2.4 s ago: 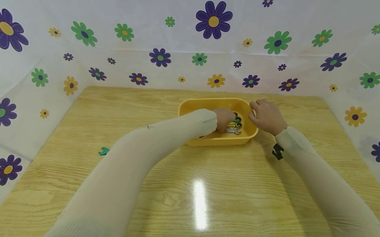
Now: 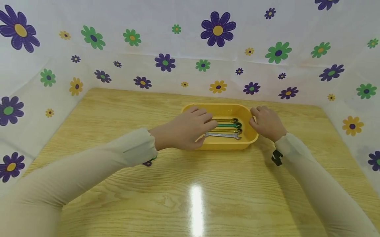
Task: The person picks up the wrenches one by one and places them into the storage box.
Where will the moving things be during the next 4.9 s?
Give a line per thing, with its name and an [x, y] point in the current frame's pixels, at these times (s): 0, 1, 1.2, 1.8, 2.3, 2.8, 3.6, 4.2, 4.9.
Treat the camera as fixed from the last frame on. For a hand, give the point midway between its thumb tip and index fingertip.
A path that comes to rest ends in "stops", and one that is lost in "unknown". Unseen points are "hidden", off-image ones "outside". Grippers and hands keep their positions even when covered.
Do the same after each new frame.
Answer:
left hand: [201, 131] [148, 148] [144, 150] [137, 152] [139, 153] [139, 154] [135, 155] [134, 151] [134, 150]

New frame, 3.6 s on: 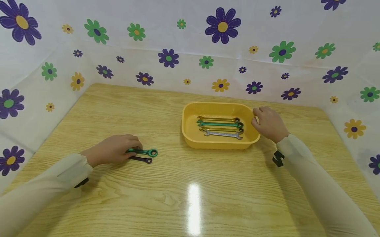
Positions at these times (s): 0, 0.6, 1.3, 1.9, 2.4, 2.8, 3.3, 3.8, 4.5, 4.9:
green ratchet wrench: [129, 151] [128, 145] [129, 144] [131, 147] [131, 141] [134, 133] [139, 124] [151, 115] [173, 109] [184, 109]
left hand: [136, 152] [135, 147] [135, 146] [137, 148] [136, 143] [138, 135] [143, 127] [153, 118] [172, 113] [182, 113]

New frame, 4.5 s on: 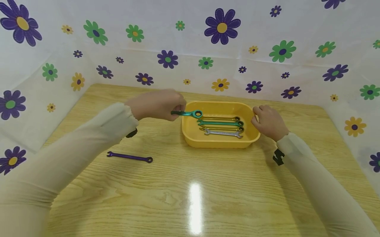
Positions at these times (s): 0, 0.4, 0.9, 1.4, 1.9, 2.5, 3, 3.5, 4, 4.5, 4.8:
green ratchet wrench: [173, 113] [184, 112] [199, 114] [214, 116] [228, 118] [230, 122] [225, 128] [221, 132] [218, 134] [219, 137] [219, 138]
left hand: [172, 116] [183, 115] [195, 116] [208, 118] [220, 120] [223, 124] [219, 129] [218, 133] stops

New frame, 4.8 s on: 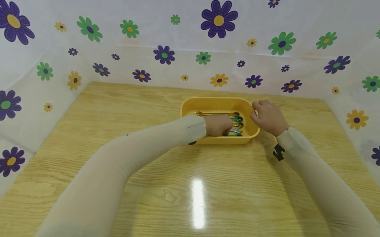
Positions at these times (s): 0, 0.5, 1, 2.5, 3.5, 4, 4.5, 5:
left hand: [217, 130] [215, 133] [216, 131] [216, 129] [215, 122] [209, 125] [199, 126] [182, 129]

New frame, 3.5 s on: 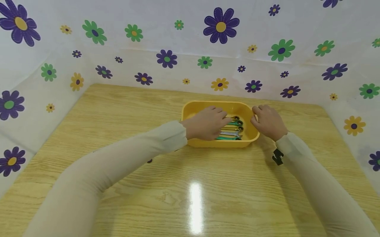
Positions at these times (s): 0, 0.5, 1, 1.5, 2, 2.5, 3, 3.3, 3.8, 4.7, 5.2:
left hand: [216, 125] [210, 128] [200, 128] [184, 131] [164, 133] [148, 141] [135, 152] [132, 154] stops

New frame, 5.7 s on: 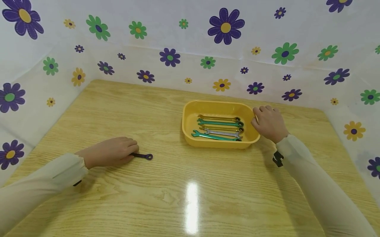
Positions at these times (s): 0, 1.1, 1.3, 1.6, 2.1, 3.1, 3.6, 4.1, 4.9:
purple wrench: [129, 154] [133, 152] [135, 149] [140, 144] [150, 137] [181, 124] [203, 120] [219, 122] [219, 128]
left hand: [133, 154] [135, 151] [136, 149] [140, 144] [148, 137] [176, 125] [196, 121] [210, 122] [212, 128]

